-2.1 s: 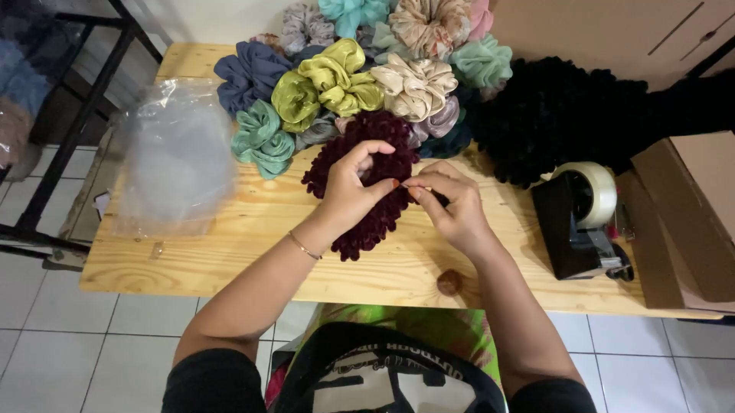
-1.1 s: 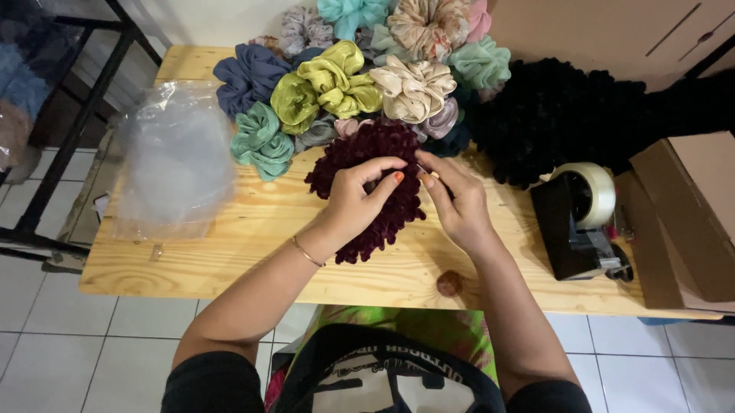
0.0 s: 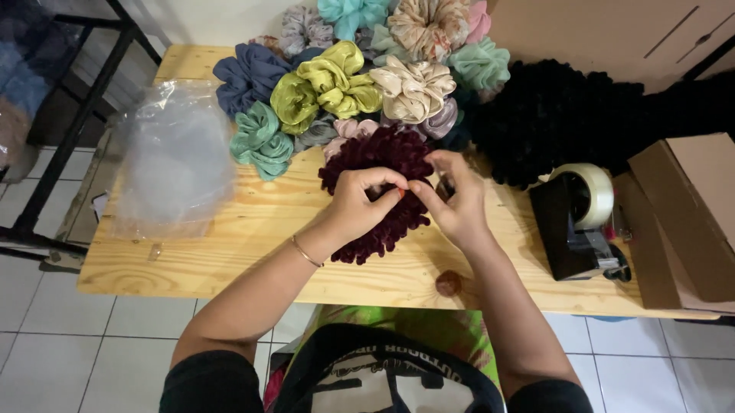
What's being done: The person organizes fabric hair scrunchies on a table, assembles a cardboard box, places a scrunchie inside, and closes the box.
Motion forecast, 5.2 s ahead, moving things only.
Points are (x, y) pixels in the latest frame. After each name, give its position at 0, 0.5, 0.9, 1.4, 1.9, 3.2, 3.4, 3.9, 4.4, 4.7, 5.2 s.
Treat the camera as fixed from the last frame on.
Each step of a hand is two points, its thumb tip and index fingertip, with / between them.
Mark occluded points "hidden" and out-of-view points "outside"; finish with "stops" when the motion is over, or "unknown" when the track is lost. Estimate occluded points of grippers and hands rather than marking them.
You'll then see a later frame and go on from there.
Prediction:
burgundy ruffled scrunchie: (377, 193) (370, 181) (366, 180) (365, 178) (366, 180) (372, 184) (370, 182) (370, 183) (376, 180) (373, 174) (374, 170)
small black thread snips: (443, 187) (431, 186) (421, 178) (415, 174) (421, 184) (431, 184) (436, 185) (422, 187) (430, 166) (424, 179) (414, 181)
left hand: (401, 188)/(411, 182) (399, 173)/(397, 165) (393, 173)/(403, 154) (390, 171)/(397, 159) (388, 177)/(398, 153) (402, 180)/(410, 155) (398, 172)/(406, 156) (396, 181)/(401, 149) (398, 180)/(402, 137) (400, 165)/(408, 142) (400, 161)/(404, 142)
right hand: (412, 180)/(427, 153) (409, 185)/(406, 171) (421, 179)/(409, 179) (416, 179)/(407, 169) (407, 183)/(408, 164) (416, 179)/(410, 166) (417, 181)/(414, 165) (411, 181)/(404, 168) (432, 168)/(422, 150) (420, 180)/(410, 168) (413, 185)/(403, 172)

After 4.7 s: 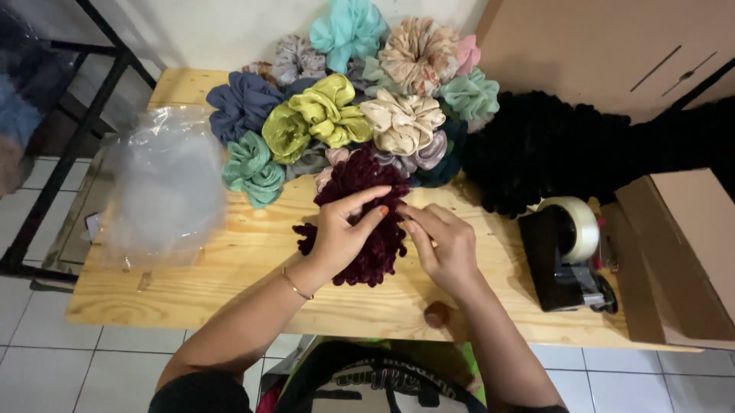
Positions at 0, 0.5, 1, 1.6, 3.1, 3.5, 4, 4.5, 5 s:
small black thread snips: (411, 220) (402, 222) (418, 220) (423, 229) (431, 210) (421, 221) (413, 224) (410, 220) (419, 219)
left hand: (387, 206)/(395, 185) (388, 201)/(392, 183) (391, 219)/(387, 179) (365, 188)/(366, 172) (392, 211)/(393, 190) (392, 216)/(389, 183) (393, 221)/(390, 185) (395, 214)/(395, 189) (389, 216)/(389, 193)
right hand: (407, 221)/(398, 209) (400, 225)/(391, 211) (408, 219)/(403, 208) (406, 225)/(398, 212) (428, 210)/(415, 185) (410, 227)/(405, 201) (402, 224)/(400, 208) (400, 220)/(397, 205) (413, 216)/(406, 208)

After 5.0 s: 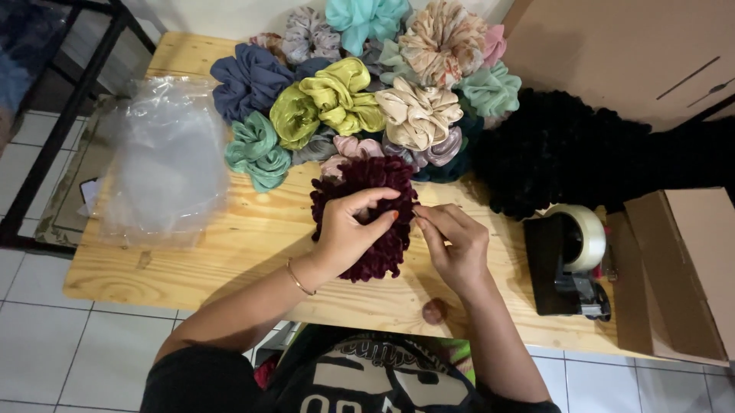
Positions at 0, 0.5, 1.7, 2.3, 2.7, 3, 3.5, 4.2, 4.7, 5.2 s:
burgundy ruffled scrunchie: (365, 217) (373, 221) (365, 216) (365, 224) (367, 223) (366, 234) (372, 228) (372, 218) stops
small black thread snips: (427, 221) (427, 224) (422, 222) (432, 224) (415, 231) (420, 221) (471, 203) (448, 209) (454, 203) (428, 224)
left hand: (396, 215)/(398, 192) (398, 219)/(391, 202) (394, 210)/(399, 193) (391, 218)/(392, 191) (383, 203)/(372, 190) (396, 229)/(388, 202) (389, 213)/(395, 205) (392, 209)/(390, 204) (397, 210)/(405, 202) (395, 215)/(401, 193)
right hand: (421, 218)/(414, 209) (406, 223)/(416, 198) (411, 223)/(407, 201) (422, 218)/(414, 204) (397, 226)/(394, 216) (389, 221)/(410, 189) (457, 193)/(457, 178) (434, 197)/(432, 186) (435, 193)/(438, 182) (409, 223)/(407, 204)

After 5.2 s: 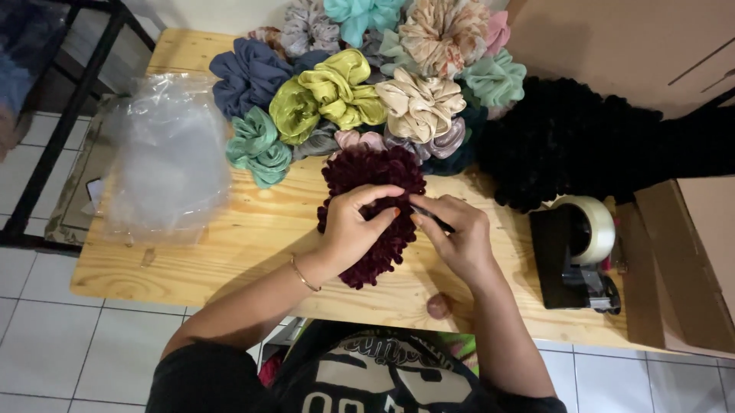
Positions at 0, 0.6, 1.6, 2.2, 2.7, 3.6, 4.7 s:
burgundy ruffled scrunchie: (372, 213) (372, 218) (372, 206) (374, 202) (396, 223) (396, 210) (378, 221)
small black thread snips: (432, 218) (443, 216) (424, 217) (462, 201) (462, 196) (516, 185) hidden
left hand: (398, 209)/(404, 187) (398, 216)/(399, 187) (399, 213)/(394, 194) (364, 199)/(374, 167) (361, 171)/(371, 159) (376, 191)/(380, 169) (382, 177)/(381, 188)
right hand: (412, 217)/(410, 198) (421, 207)/(426, 185) (401, 216)/(408, 192) (444, 193)/(441, 182) (432, 209)/(443, 174) (505, 182)/(493, 166) (404, 201)/(394, 189)

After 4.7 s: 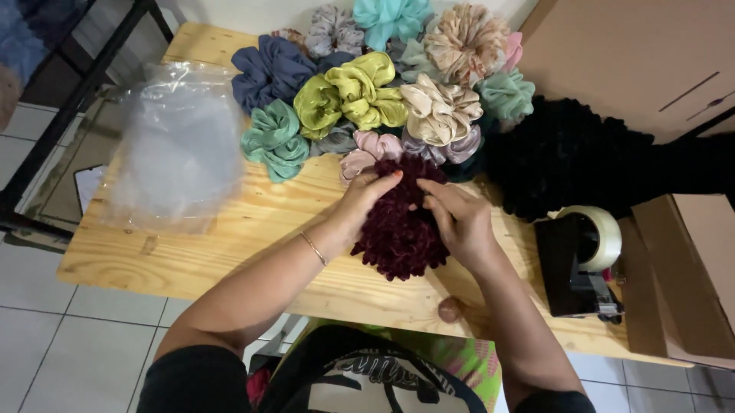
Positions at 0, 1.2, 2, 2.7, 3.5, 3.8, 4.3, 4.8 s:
burgundy ruffled scrunchie: (402, 216) (408, 216) (407, 214) (409, 218) (416, 232) (408, 222) (415, 212) (418, 211)
small black thread snips: hidden (455, 204) (466, 209) (472, 206) (470, 196) (462, 207) (453, 203) (461, 202)
left hand: (409, 171)/(406, 183) (401, 204)/(407, 191) (425, 185)/(413, 171) (416, 200)/(407, 175) (434, 204)/(419, 176) (430, 181)/(414, 175) (420, 181)/(413, 174) (426, 184)/(410, 179)
right hand: (429, 196)/(420, 184) (435, 201)/(432, 182) (441, 205)/(441, 184) (452, 194)/(447, 181) (444, 193)/(453, 166) (446, 208)/(444, 179) (453, 204)/(438, 186) (452, 193)/(442, 192)

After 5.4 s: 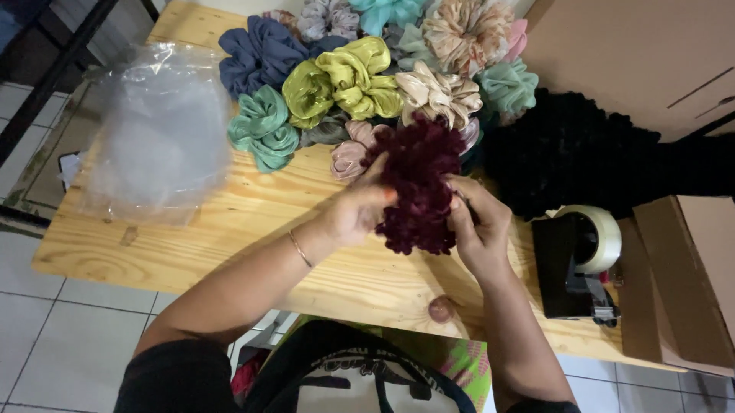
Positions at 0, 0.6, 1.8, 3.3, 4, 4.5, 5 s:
burgundy ruffled scrunchie: (416, 186) (407, 195) (412, 200) (404, 197) (404, 201) (405, 195) (407, 184)
small black thread snips: (462, 202) (448, 210) (442, 214) hidden (446, 208) (456, 210) (476, 201)
left hand: (413, 189)/(408, 142) (396, 211)/(410, 171) (417, 179)/(410, 181) (395, 188)/(397, 172) (419, 195)/(412, 181) (401, 206)/(402, 191) (413, 221)/(404, 226)
right hand: (455, 189)/(436, 180) (432, 209)/(427, 184) (430, 208)/(418, 193) (423, 214)/(410, 204) (438, 202)/(432, 178) (443, 200)/(435, 181) (469, 197)/(461, 173)

